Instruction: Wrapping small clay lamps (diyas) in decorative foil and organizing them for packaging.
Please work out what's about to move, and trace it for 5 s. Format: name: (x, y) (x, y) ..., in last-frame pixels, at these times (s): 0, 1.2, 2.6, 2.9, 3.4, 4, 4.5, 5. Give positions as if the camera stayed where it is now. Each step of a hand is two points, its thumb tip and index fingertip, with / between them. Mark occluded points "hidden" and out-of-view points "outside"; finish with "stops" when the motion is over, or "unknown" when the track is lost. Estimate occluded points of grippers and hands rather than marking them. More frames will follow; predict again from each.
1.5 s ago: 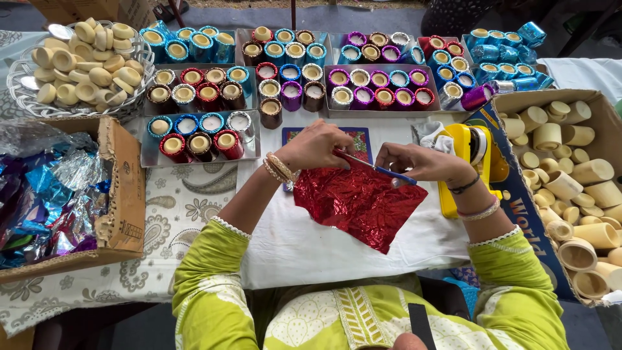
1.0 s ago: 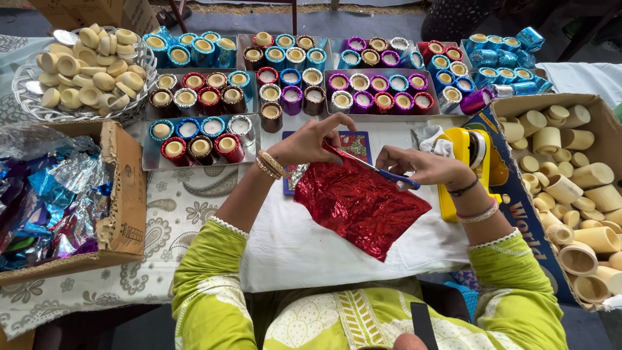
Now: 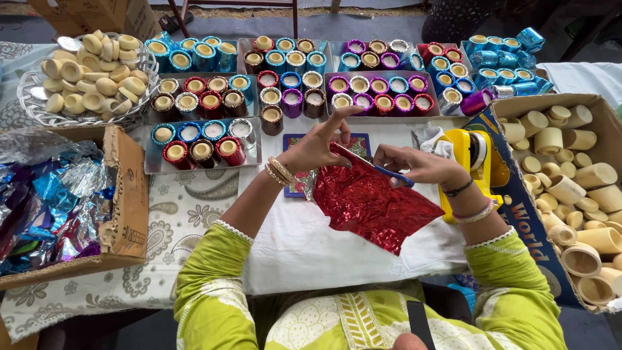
blue-handled scissors: (379, 169) (389, 154) (412, 183) stops
red and silver foil sheet: (371, 202) (368, 200) (350, 154) (350, 159) (345, 126) (320, 164) (332, 156) (325, 175)
red and silver foil offcut: (307, 182) (307, 182) (307, 182) (307, 182) (277, 221) (175, 230) (230, 237) (263, 162)
left hand: (350, 166)/(361, 108) (354, 163)/(352, 100) (322, 135)/(313, 135) (318, 158)/(321, 131) (248, 178)/(263, 152) (179, 246)/(184, 228) (221, 248)/(226, 224) (266, 191)/(264, 174)
right hand: (389, 186)/(379, 170) (397, 174)/(389, 159) (361, 199)/(344, 161) (368, 159)/(366, 149) (366, 144)/(367, 137) (312, 197)/(302, 164) (285, 161)/(274, 130) (300, 162)/(288, 139)

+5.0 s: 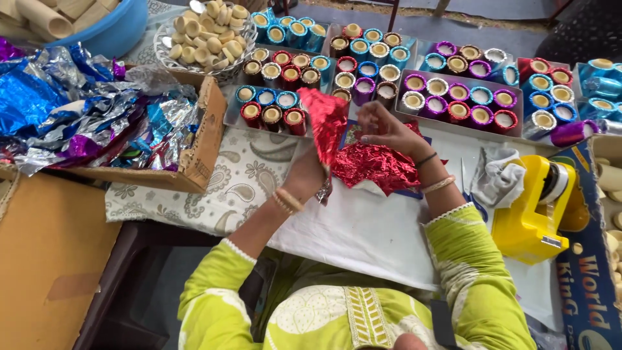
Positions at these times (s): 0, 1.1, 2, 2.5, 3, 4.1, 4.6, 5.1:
red and silver foil sheet: (377, 165) (377, 165) (369, 152) (376, 153) (376, 156) (386, 154) (391, 141) (416, 107)
red and silver foil offcut: (325, 126) (367, 103) (322, 106) (178, 134) (178, 144) (167, 147) stops
left hand: (322, 164)/(325, 149) (357, 125)/(341, 99) (307, 120)/(309, 114) (183, 148)/(181, 145) (199, 143)/(192, 154) (296, 147)/(286, 139) (371, 184)/(377, 168) (369, 89)/(376, 84)
right hand: (361, 145)/(356, 120) (375, 123)/(372, 108) (399, 100)/(384, 119) (396, 100)/(378, 120) (398, 100)/(378, 121) (411, 95)/(391, 108) (407, 178)/(398, 155) (476, 115)/(453, 110)

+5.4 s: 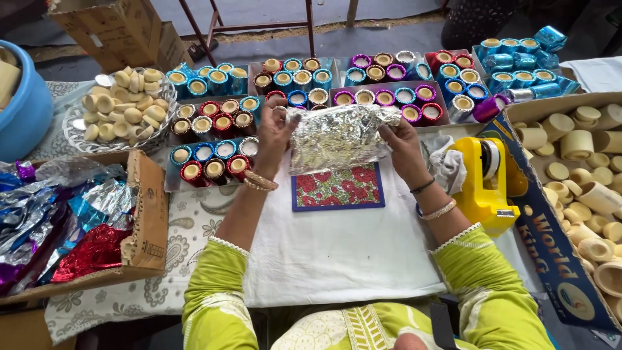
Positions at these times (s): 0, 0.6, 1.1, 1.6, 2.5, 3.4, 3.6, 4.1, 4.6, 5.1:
red and silver foil sheet: (340, 138) (343, 140) (347, 146) (344, 148) (349, 167) (342, 178) (340, 173) (338, 156) (359, 145) (354, 134)
left hand: (299, 118)/(288, 102) (293, 119)/(291, 117) (311, 132)/(301, 121) (301, 129)/(300, 124) (307, 150)/(303, 147) (305, 154)/(300, 152) (302, 150)/(294, 147) (351, 178)/(352, 170) (351, 175)/(347, 178) (334, 152)/(333, 152)
right hand: (381, 130)/(379, 124) (389, 123)/(384, 122) (395, 122)/(390, 123) (391, 124)/(393, 130) (398, 146)/(400, 133) (354, 163)/(347, 152) (356, 157)/(356, 142) (358, 159)/(358, 142) (384, 130)/(384, 130) (390, 125)/(392, 125)

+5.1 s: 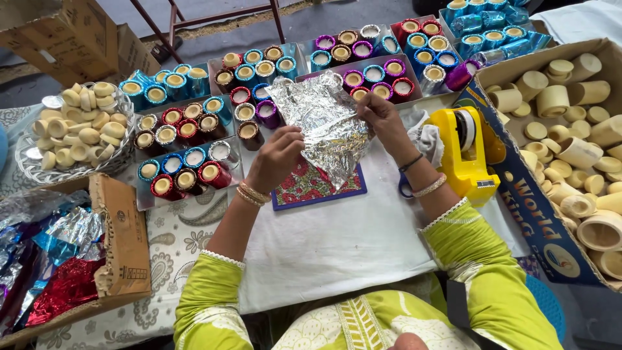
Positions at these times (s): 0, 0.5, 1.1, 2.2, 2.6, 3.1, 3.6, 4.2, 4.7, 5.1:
red and silver foil sheet: (323, 124) (316, 116) (323, 121) (330, 134) (336, 130) (338, 172) (319, 164) (331, 162) stops
left hand: (304, 147)/(302, 146) (298, 138)/(288, 139) (286, 129)/(286, 123) (301, 140)/(309, 127) (311, 153)/(309, 113) (316, 154)/(313, 131) (295, 165)/(307, 146) (310, 158)/(320, 150) (324, 171)/(318, 145) (323, 172)/(314, 144)
right hand: (359, 109)/(362, 109) (353, 113)/(345, 105) (353, 114)/(350, 106) (364, 104)/(360, 109) (370, 97)/(365, 101) (340, 123)/(337, 123) (324, 144)/(317, 125) (392, 101)/(389, 93) (509, 106)/(510, 77) (515, 114)/(527, 81)

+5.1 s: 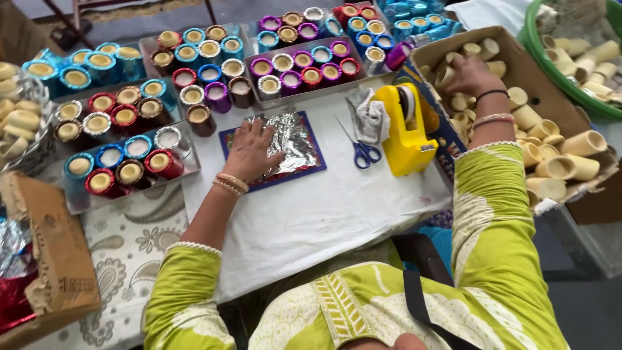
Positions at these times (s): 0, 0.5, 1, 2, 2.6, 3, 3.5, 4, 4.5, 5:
red and silver foil sheet: (289, 144) (289, 144) (289, 144) (290, 158) (289, 153) (286, 149) (288, 141) (282, 145) (274, 162) (291, 154)
small cream cylindrical diya cup: (447, 75) (319, 95) (278, 136) (286, 140) (288, 150) (286, 151) (283, 147) (281, 144) (284, 140) (289, 133)
left hand: (283, 156)/(270, 128) (285, 156)/(267, 123) (259, 139)/(250, 115) (272, 147)/(278, 134) (277, 152)/(282, 141) (280, 153)/(283, 143) (291, 158)/(283, 141) (279, 145)/(278, 139) (272, 140)/(270, 118) (289, 149)/(288, 116)
right hand: (445, 93)/(452, 64) (323, 115)/(322, 81) (281, 149)/(274, 126) (288, 151)/(280, 118) (306, 170)/(300, 156) (302, 152)/(297, 141) (293, 137)/(296, 129) (292, 140)/(297, 130) (283, 155)/(287, 129) (298, 132)/(299, 126)

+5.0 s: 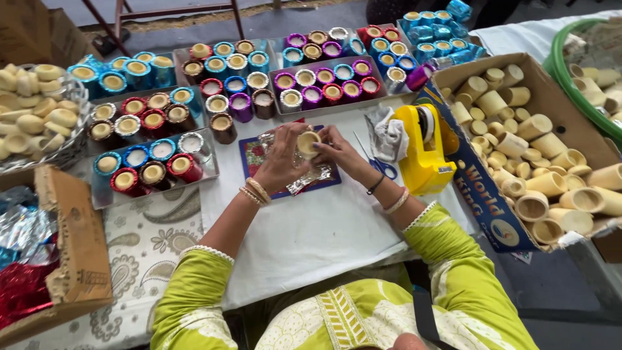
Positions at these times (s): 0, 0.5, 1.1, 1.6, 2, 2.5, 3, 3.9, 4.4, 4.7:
small cream cylindrical diya cup: (308, 145) (302, 150) (298, 152) (297, 148) (297, 146) (296, 142) (297, 144) (306, 150) (307, 150) (302, 146)
white wiping cloth: (388, 135) (381, 130) (302, 162) (301, 157) (307, 155) (315, 136) (316, 141) (332, 144) (347, 142) (370, 143)
left hand: (307, 160)/(308, 128) (311, 164)/(304, 133) (308, 168)/(304, 140) (310, 163)/(304, 139) (310, 175)/(306, 151) (293, 147)/(295, 141) (304, 150)/(299, 145) (317, 163)/(306, 138) (315, 163)/(305, 136) (310, 159)/(301, 131)
right hand: (317, 144)/(318, 138) (386, 136)/(383, 128) (309, 155)/(304, 144) (305, 155)/(303, 140) (312, 161)/(305, 147) (311, 143)/(312, 127) (313, 142)/(301, 126) (328, 130)/(318, 133) (326, 127)/(330, 132) (356, 127)/(360, 119)

